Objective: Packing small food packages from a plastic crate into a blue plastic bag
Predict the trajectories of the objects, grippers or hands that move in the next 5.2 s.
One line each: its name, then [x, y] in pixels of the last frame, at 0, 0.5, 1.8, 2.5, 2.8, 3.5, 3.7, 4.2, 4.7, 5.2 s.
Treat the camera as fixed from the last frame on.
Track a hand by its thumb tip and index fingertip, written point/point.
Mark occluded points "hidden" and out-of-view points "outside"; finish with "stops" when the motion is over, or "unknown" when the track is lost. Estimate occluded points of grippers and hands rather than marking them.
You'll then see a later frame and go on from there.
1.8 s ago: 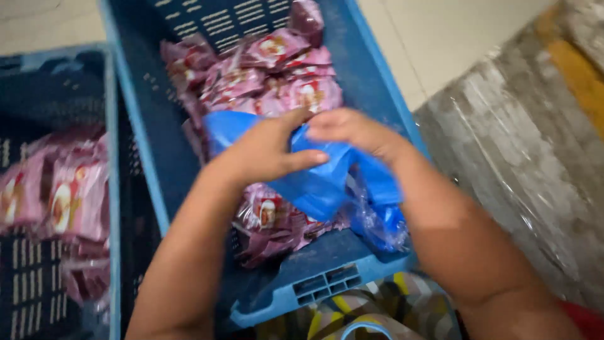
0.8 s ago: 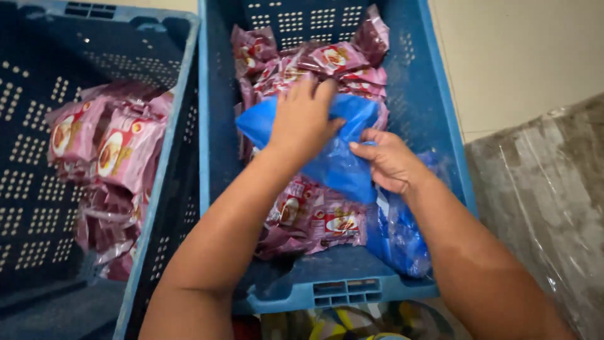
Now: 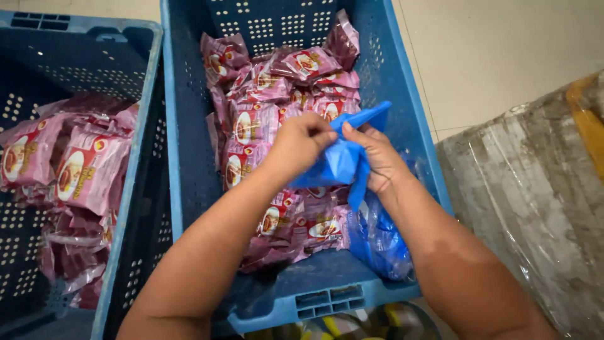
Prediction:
blue plastic bag: [340, 159] [290, 122] [309, 130] [442, 129] [483, 122] [437, 125] [440, 128] [434, 127] [462, 121] [453, 125]
pink sausage packet: hidden hidden hidden hidden hidden hidden hidden [212, 117] [339, 149] [352, 103]
left hand: [333, 136]/[333, 132] [233, 79]/[225, 70] [235, 105]/[247, 71] [343, 172]/[350, 160] [334, 140]/[323, 124] [196, 92]/[197, 87] [228, 105]/[201, 100] [202, 89]/[194, 87] [329, 109]/[331, 106] [256, 95]/[247, 87]
right hand: [339, 129]/[340, 121] [345, 145]/[364, 105] [375, 118]/[367, 122] [591, 59]/[579, 40] [553, 72]/[566, 48] [341, 105]/[339, 90] [347, 105]/[344, 93] [341, 106]/[338, 97] [366, 131]/[333, 136] [384, 82]/[347, 78]

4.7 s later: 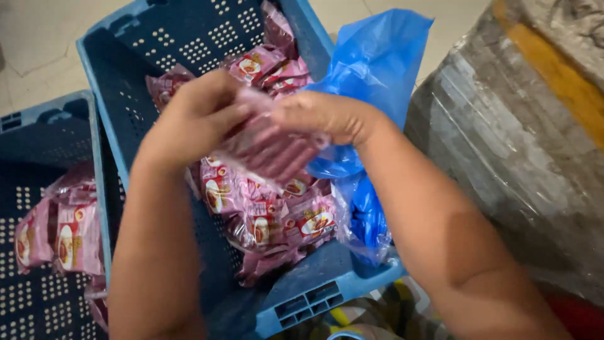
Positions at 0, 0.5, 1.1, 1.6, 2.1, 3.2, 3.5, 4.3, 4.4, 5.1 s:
blue plastic bag: [376, 74] [374, 79] [375, 75] [377, 77] [383, 83] [381, 82] [388, 77] [389, 81] [390, 77] [380, 81]
pink sausage packet: [269, 144] [266, 94] [265, 88] [273, 135] [282, 125] hidden hidden hidden hidden hidden
pink sausage packet: hidden [215, 153] [215, 149] [247, 84] [285, 80] [289, 91] hidden hidden hidden hidden
pink sausage packet: hidden hidden hidden hidden hidden [236, 82] [288, 78] [289, 75] [289, 76] hidden
pink sausage packet: hidden hidden hidden hidden hidden hidden [250, 142] [249, 150] [249, 148] [278, 81]
left hand: [248, 108]/[249, 105] [206, 111]/[198, 106] [206, 143]/[202, 141] [221, 75]/[213, 54] [220, 172]/[206, 157] [214, 65]/[204, 60] [210, 75]/[216, 79] [255, 135]/[241, 146] [243, 143]/[230, 147] [260, 62]/[242, 50]
right hand: [275, 121]/[260, 133] [284, 63]/[255, 71] [290, 57]/[254, 66] [315, 46]/[245, 67] [293, 62]/[279, 66] [320, 43]/[258, 53] [314, 38]/[291, 46] [327, 33]/[287, 41] [324, 34]/[290, 47] [330, 33]/[272, 52]

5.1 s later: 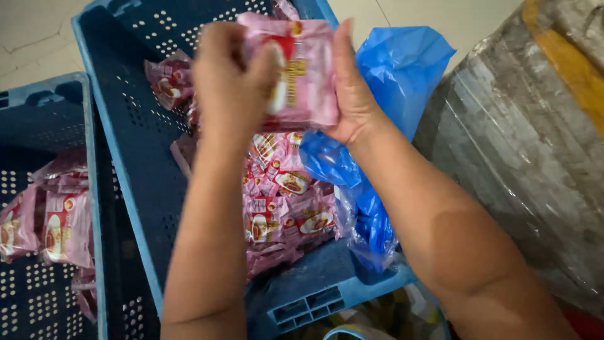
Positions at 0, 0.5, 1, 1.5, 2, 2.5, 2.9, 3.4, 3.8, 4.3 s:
blue plastic bag: [396, 80] [403, 83] [397, 74] [404, 76] [406, 78] [399, 80] [376, 69] [273, 86] outside [237, 15]
pink sausage packet: hidden hidden [245, 62] [262, 61] hidden hidden hidden hidden hidden hidden
pink sausage packet: hidden hidden [268, 60] [289, 62] hidden hidden hidden hidden hidden hidden
pink sausage packet: [288, 74] [308, 55] [315, 54] [334, 62] [306, 64] hidden hidden hidden hidden hidden
pink sausage packet: hidden [217, 140] [218, 135] [219, 135] [181, 35] [290, 80] [216, 96] [169, 109] [249, 105] [207, 106]
left hand: [268, 51]/[250, 37] [207, 138]/[194, 144] [219, 143]/[214, 146] [217, 127]/[199, 135] [170, 37]/outside [277, 69]/[221, 31] [199, 109]/[209, 77] [146, 126]/[162, 94] [238, 111]/[259, 95] [186, 113]/[214, 76]
right hand: [348, 25]/[282, 42] [342, 28]/[314, 33] [340, 29]/[309, 21] [349, 44]/[313, 33] [340, 18]/[296, 31] [310, 32]/[271, 43] [206, 15]/[192, 79] outside [169, 0]/outside [264, 58]/[249, 41]

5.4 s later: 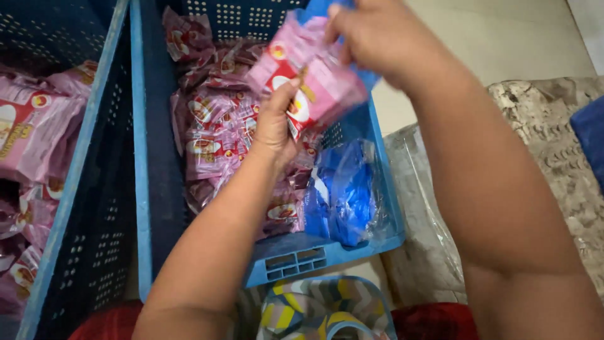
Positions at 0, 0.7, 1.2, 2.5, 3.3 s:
blue plastic bag: [326, 11] [338, 87] [290, 120] [309, 88] [279, 90]
pink sausage packet: [297, 85] [250, 86] hidden hidden hidden
left hand: [300, 82]/[304, 73] [272, 103]/[256, 89] [272, 129]/[249, 117] [171, 49]/[173, 58] [350, 35]/[354, 29]
right hand: [331, 23]/[330, 43] [262, 169]/[231, 156] [360, 85]/[358, 64] [426, 91]/[401, 62] [395, 81]/[344, 77]

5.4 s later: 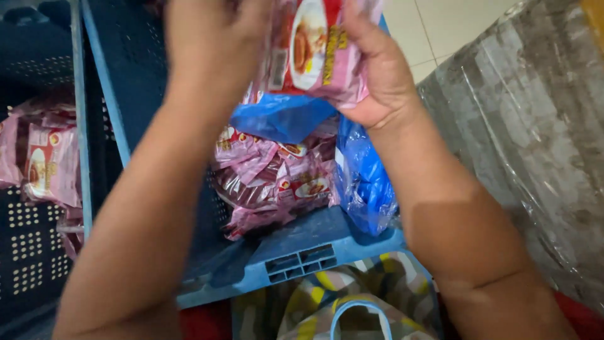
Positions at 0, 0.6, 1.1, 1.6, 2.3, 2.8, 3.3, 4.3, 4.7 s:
blue plastic bag: [281, 115] [270, 103] [322, 118] [274, 100] [267, 100] [291, 109] [273, 93] [271, 93] [279, 94]
pink sausage packet: [307, 184] [304, 184] [238, 82] [333, 39] [348, 39] [335, 42] hidden hidden hidden
pink sausage packet: hidden hidden hidden [230, 137] [230, 137] [263, 110] [352, 38] [362, 37] [356, 31]
pink sausage packet: hidden hidden hidden hidden hidden [262, 136] [262, 136] [251, 144] [253, 141]
right hand: [342, 13]/[315, 7] [352, 6]/[317, 2] outside outside outside outside [376, 11]/[332, 7] [397, 77]/[355, 60] [380, 2]/outside

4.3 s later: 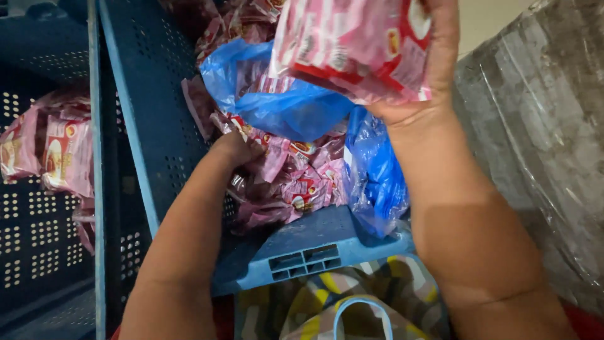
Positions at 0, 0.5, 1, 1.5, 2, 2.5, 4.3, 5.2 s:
blue plastic bag: [274, 99] [276, 102] [230, 104] [228, 75] [319, 98] [251, 92] [244, 55] [226, 80]
pink sausage packet: [257, 146] [258, 143] [305, 54] [331, 59] [229, 54] hidden hidden hidden
left hand: [264, 146]/[245, 145] [263, 157]/[246, 152] [267, 13]/outside [341, 54]/[315, 7] [238, 50]/[210, 27] [334, 95]/[316, 77] [102, 6]/outside [290, 156]/[283, 157]
right hand: [404, 85]/[362, 66] [386, 8]/outside outside outside [368, 6]/[340, 26] [268, 62]/[244, 52] outside [353, 57]/[358, 51]

